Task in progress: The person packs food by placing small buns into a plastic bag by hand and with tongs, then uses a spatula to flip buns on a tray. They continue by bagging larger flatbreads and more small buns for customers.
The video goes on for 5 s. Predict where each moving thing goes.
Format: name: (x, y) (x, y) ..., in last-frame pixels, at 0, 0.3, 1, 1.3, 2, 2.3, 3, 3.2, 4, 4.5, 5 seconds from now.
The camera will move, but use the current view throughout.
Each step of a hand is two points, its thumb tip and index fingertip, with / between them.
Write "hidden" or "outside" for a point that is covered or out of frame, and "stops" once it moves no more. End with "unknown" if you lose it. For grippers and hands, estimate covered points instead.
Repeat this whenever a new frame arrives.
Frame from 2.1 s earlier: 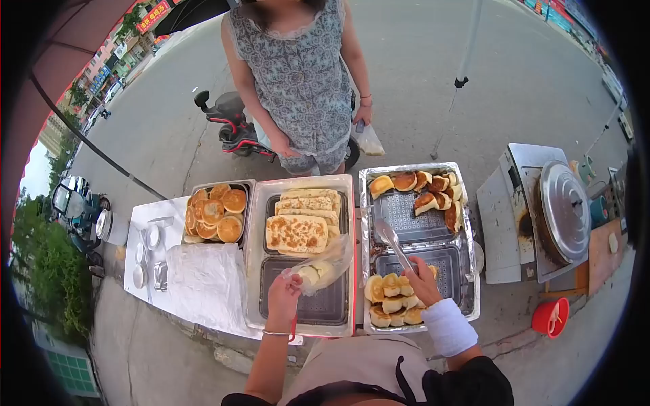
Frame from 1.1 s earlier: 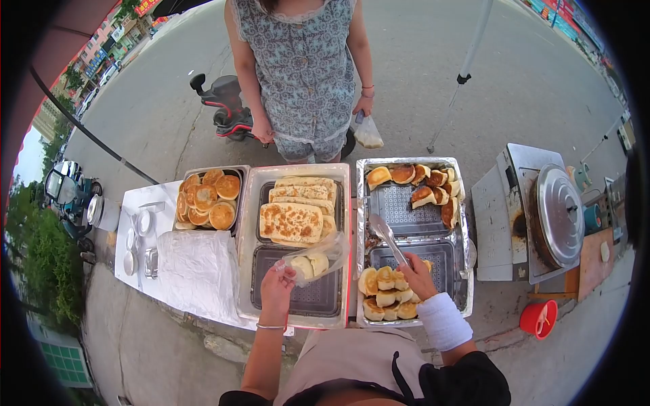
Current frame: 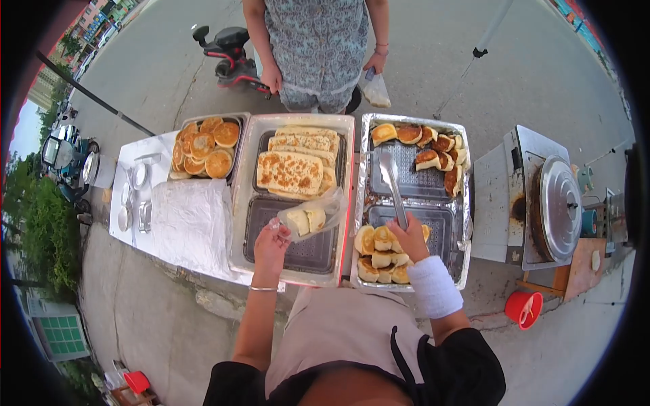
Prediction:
metal tongs: (393, 188) (341, 160) (388, 168) (403, 169) (398, 164) (350, 218) (355, 160) (353, 199) hidden hidden hidden
clear plastic bag of small buns: (308, 218) (306, 221) (322, 215) (322, 215) (321, 213) (320, 218) (322, 207) stops
golden fried bun: (383, 133) (383, 133) (383, 133) (383, 133) (367, 138) (306, 213) hidden hidden hidden hidden hidden
left hand: (274, 228)/(277, 220) (280, 233)/(282, 223) (279, 269)/(267, 250) (274, 250)/(258, 233) (282, 215)/(288, 215) (285, 215)/(293, 211) (301, 217)/(305, 211) (293, 217)/(298, 211) (296, 264)/(301, 259) (357, 326)/(363, 320) outside
right hand: (388, 223)/(395, 218) (341, 200)/(350, 193) (371, 205)/(378, 207) (408, 191)/(406, 200) (399, 192)/(395, 192) (370, 228)/(370, 214) (342, 203)/(354, 194) (355, 237)/(360, 228) (385, 367)/(387, 370) unknown

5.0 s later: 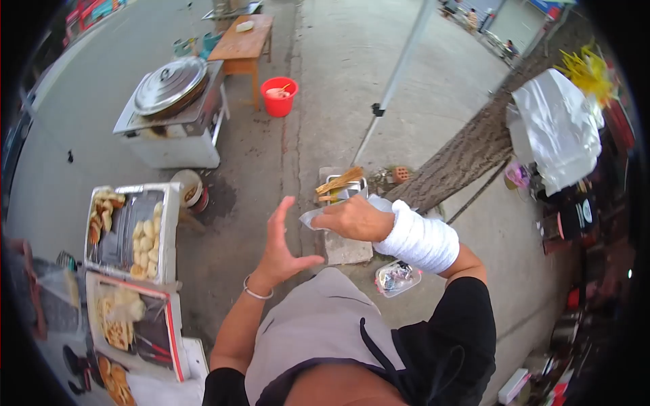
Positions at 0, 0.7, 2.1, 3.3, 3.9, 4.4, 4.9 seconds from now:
thin clear plastic bag: (340, 213) (142, 376) outside (110, 390) outside outside outside
round golden pancake: hidden hidden hidden (107, 386) outside outside outside
left hand: (321, 253)/(289, 200) (141, 384)/(143, 379) outside outside/(119, 391) outside outside outside
right hand: (332, 224)/(320, 222) (143, 347)/(148, 351) outside (114, 391)/(112, 388) (157, 404)/(152, 405) outside (129, 403)/(130, 404)

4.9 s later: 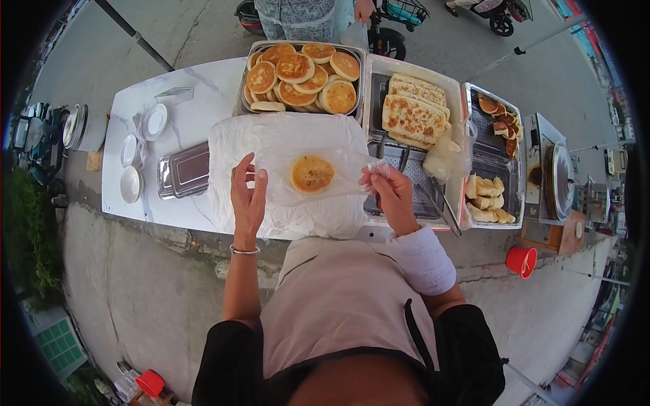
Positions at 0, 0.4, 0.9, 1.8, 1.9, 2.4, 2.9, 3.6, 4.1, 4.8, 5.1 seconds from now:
clear plastic bag of small buns: (445, 158) (445, 158) (445, 158) (445, 158) (445, 158) (444, 154) (437, 160) (444, 156) (445, 147) (365, 162) (330, 167)
thin clear plastic bag: (310, 175) (310, 177) (324, 174) (315, 168) (318, 167) (323, 169) (334, 168) (333, 175) (322, 162) (297, 154) (290, 156)
round golden pancake: (312, 174) (316, 176) (339, 175) (330, 173) (331, 172) (336, 168) (334, 169) (330, 173) (313, 169) (299, 158) (292, 162)
left hand: (265, 172)/(252, 157) (247, 177)/(246, 165) (253, 155)/(261, 160) (280, 148)/(281, 136) (287, 144)/(287, 132) (293, 144)/(291, 134) (306, 148)/(306, 140) (303, 159)/(309, 153) (372, 164)/(350, 138) (292, 141)/(298, 125) (284, 121)/(288, 97)
right hand: (374, 177)/(365, 172) (375, 183)/(368, 180) (388, 180)/(379, 175) (450, 197)/(455, 191) (449, 202)/(454, 197) (461, 178)/(465, 175) (457, 143)/(462, 135) (470, 131)/(470, 132) (474, 133)/(474, 121) (392, 129)/(382, 111) (319, 148)/(317, 143)

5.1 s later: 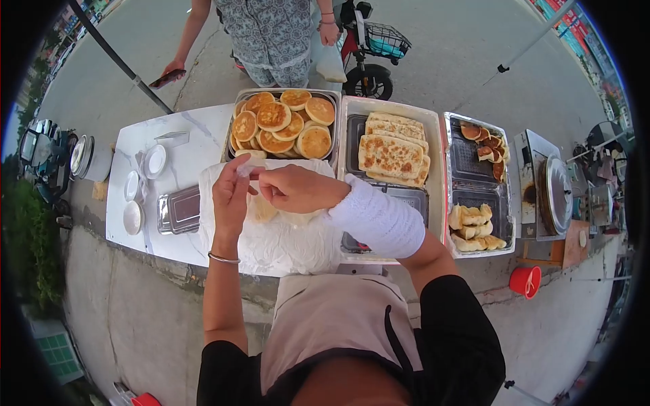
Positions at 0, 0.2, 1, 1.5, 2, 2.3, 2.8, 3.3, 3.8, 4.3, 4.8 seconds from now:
metal tongs: hidden hidden (419, 231) (422, 230) (475, 220) (497, 199) (493, 165) (478, 152) (467, 138) (477, 151) (473, 147)
clear plastic bag of small buns: (300, 211) (296, 210) (273, 190) (270, 183) (266, 184) (264, 184) (294, 178) stops
thin clear plastic bag: (259, 203) (259, 210) (244, 215) (251, 214) (245, 220) (244, 218) (273, 212) stops
round golden pancake: (261, 208) (261, 211) (246, 221) (253, 218) (248, 223) (247, 222) (277, 216) stops
browned fried bun: (485, 153) (485, 153) (485, 153) (485, 153) (485, 153) (485, 153) (487, 154) (472, 138) (463, 128) stops
left hand: (246, 175)/(249, 154) (253, 172)/(265, 160) (232, 179)/(228, 164) (222, 181)/(214, 166) (211, 206)/(205, 185) (213, 197)/(205, 179) (265, 197)/(250, 171) (340, 229)/(328, 207) (360, 245)/(348, 223) (370, 235)/(361, 213) (374, 242)/(365, 222)
right hand: (275, 198)/(273, 193) (268, 191)/(268, 190) (427, 253)/(432, 245) (433, 243)/(436, 242) (484, 241)/(481, 245) (502, 216)/(497, 223) (498, 177)/(495, 184) (491, 167)/(491, 163) (484, 150)/(484, 144) (485, 164)/(482, 169) (477, 159)/(474, 163)

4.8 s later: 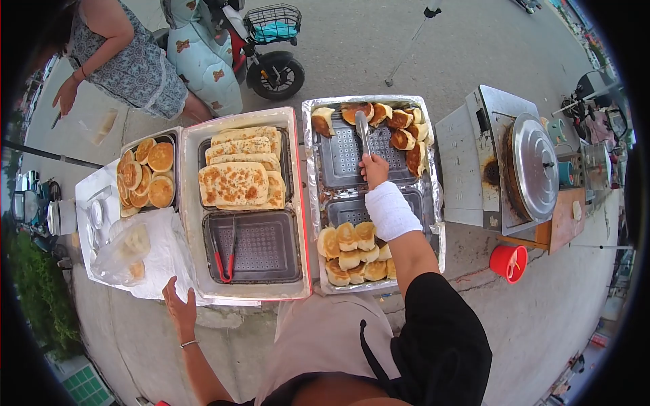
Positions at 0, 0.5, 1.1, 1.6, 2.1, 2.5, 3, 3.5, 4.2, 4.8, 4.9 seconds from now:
metal tongs: (364, 135) (356, 147) (348, 143) (346, 141) (347, 137) (386, 140) (395, 136) (352, 153) (422, 147) (409, 127) (408, 129)
browned fried bun: (355, 114) (327, 135) stops
browned fried bun: (381, 114) (381, 114) (381, 114) (381, 114) (381, 114) (381, 114) (375, 118) (323, 152) stops
left hand: (189, 293)/(173, 278) (196, 293)/(182, 279) (201, 285)/(188, 271) (203, 280)/(189, 265) (204, 279)/(191, 264) (203, 281)/(190, 266) (204, 281)/(192, 267) (206, 283)/(193, 270) (208, 281)/(196, 267) (212, 281)/(200, 266) (213, 281)/(202, 267)
right hand: (364, 154)/(360, 161) (376, 161)/(377, 151) (368, 153)/(370, 145) (371, 152)/(374, 143) (371, 152)/(373, 138) (397, 160)/(402, 157) (404, 159)/(408, 153) (375, 160)/(373, 148) (432, 168)/(438, 167) (418, 145)/(426, 146) (416, 144)/(424, 143)

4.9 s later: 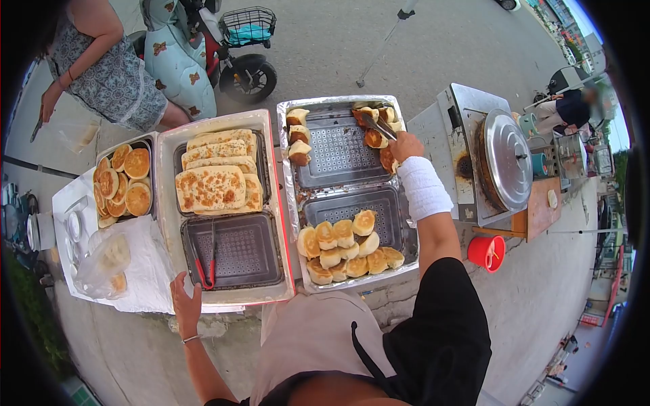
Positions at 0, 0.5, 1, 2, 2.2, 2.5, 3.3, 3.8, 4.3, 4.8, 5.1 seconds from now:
metal tongs: (382, 128) (358, 161) (354, 169) (347, 184) (336, 195) (372, 172) (393, 163) (407, 172) (397, 177) (376, 205) (395, 178)
browned fried bun: (366, 117) (329, 166) (301, 171) stops
browned fried bun: (376, 138) (376, 138) (376, 138) (376, 138) (376, 138) (376, 138) (376, 138) (376, 138) (375, 162) stops
left hand: (197, 287)/(184, 274) (198, 286)/(186, 273) (199, 294)/(187, 282) (207, 281)/(195, 267) (208, 280)/(196, 267) (208, 281)/(197, 267) (211, 286)/(199, 273) (212, 286)/(200, 274) (218, 277)/(208, 264) (226, 278)/(217, 264) (227, 285)/(217, 271)
right hand: (391, 142)/(398, 140) (382, 164)/(382, 156) (333, 153)/(334, 154) (367, 198)/(365, 188) (365, 205)/(360, 194) (382, 197)/(388, 185) (395, 186)/(392, 185) (412, 197)/(412, 196) (406, 202)/(411, 192) (396, 215)/(397, 203) (414, 193)/(413, 181)

